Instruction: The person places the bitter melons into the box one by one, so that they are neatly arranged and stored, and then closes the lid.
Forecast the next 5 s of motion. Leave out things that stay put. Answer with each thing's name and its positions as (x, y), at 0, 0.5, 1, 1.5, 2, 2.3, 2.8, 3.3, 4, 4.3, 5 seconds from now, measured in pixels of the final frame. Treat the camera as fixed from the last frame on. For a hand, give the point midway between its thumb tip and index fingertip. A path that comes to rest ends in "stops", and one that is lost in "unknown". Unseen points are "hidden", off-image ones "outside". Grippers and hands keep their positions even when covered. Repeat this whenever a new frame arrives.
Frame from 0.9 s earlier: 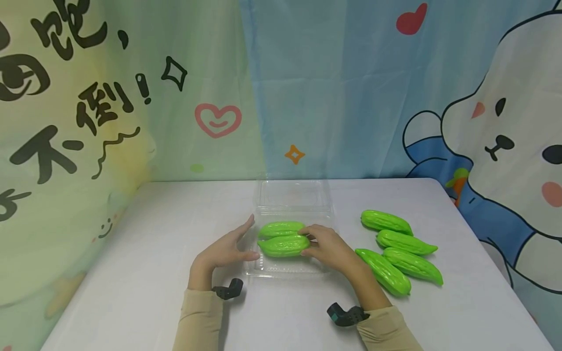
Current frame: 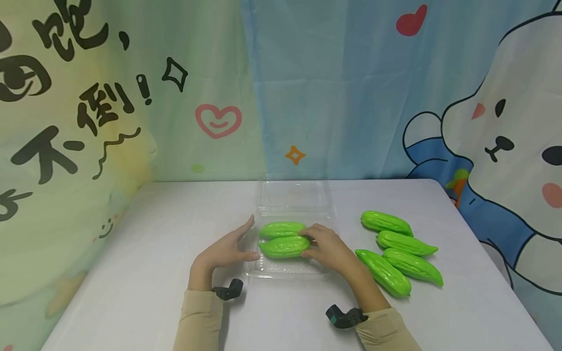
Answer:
right hand: (306, 243) (307, 243) (306, 245) (305, 245) (306, 246) (306, 246) (306, 245) (305, 246) (309, 237) (326, 226) (382, 215)

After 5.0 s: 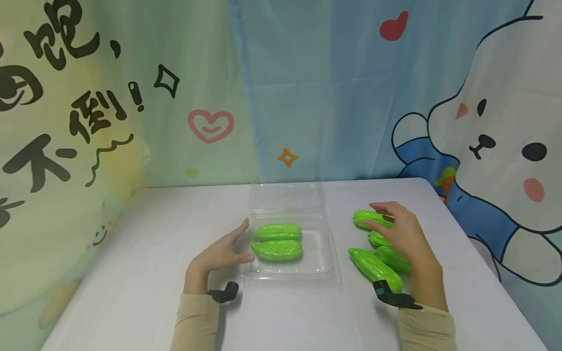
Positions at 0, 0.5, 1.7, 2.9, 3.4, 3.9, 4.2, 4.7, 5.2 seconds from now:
right hand: (372, 213) (410, 215) (419, 238) (430, 247) (420, 237) (397, 235) (390, 252) (387, 272) (389, 275)

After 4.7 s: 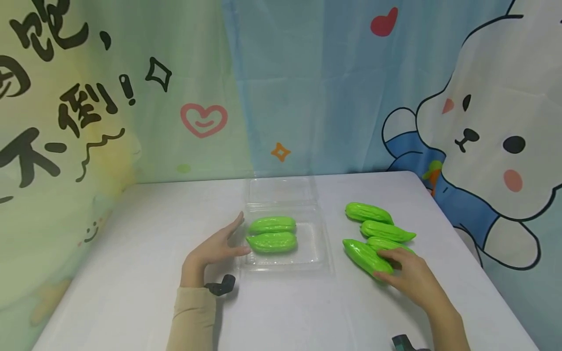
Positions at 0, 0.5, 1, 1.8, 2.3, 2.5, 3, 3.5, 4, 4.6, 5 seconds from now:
green bitter melon: (368, 259) (367, 260) (367, 259) (363, 256) (361, 253) (361, 250) (358, 240) (341, 236) (324, 236) (302, 238) (291, 240)
right hand: (378, 261) (380, 265) (381, 265) (381, 261) (380, 256) (381, 252) (378, 241) (363, 236) (345, 235) (325, 234) (315, 235)

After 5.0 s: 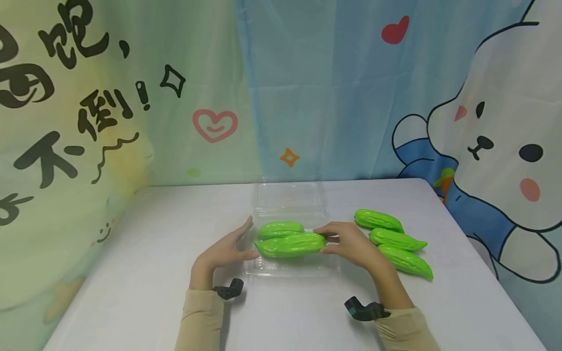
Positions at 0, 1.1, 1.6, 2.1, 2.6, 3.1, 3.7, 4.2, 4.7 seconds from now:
green bitter melon: (299, 245) (289, 254) (285, 258) (284, 258) (283, 258) (285, 259) (285, 260) stops
right hand: (323, 240) (312, 252) (309, 255) (305, 251) (306, 251) (308, 256) stops

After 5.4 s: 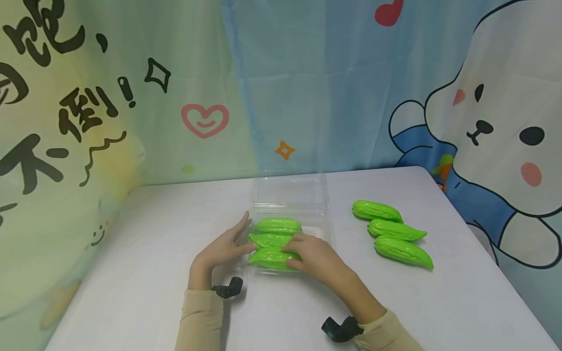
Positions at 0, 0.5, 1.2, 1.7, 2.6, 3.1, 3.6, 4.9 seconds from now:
green bitter melon: (404, 252) (404, 252) (404, 252) (404, 252) (397, 258) (391, 254) (374, 242) (323, 229)
right hand: (291, 255) (316, 231) (390, 229) (400, 247) (394, 251) (389, 248) (375, 233) (332, 218)

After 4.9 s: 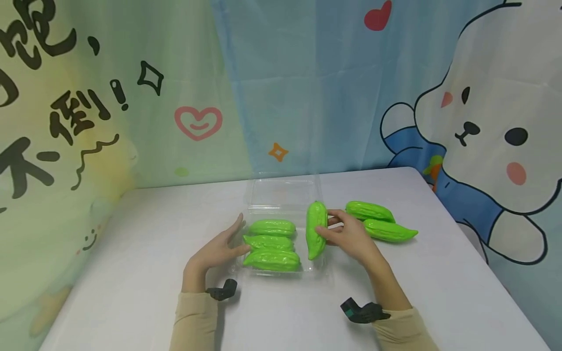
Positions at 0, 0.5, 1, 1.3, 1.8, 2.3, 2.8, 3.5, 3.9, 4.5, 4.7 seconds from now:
green bitter melon: (316, 229) (307, 236) (305, 242) (303, 243) (305, 244) (305, 245) (305, 245) (307, 246) stops
right hand: (326, 219) (316, 223) (312, 232) (310, 235) (311, 236) (311, 235) (311, 231) (311, 238) (314, 232) (364, 216) (381, 218)

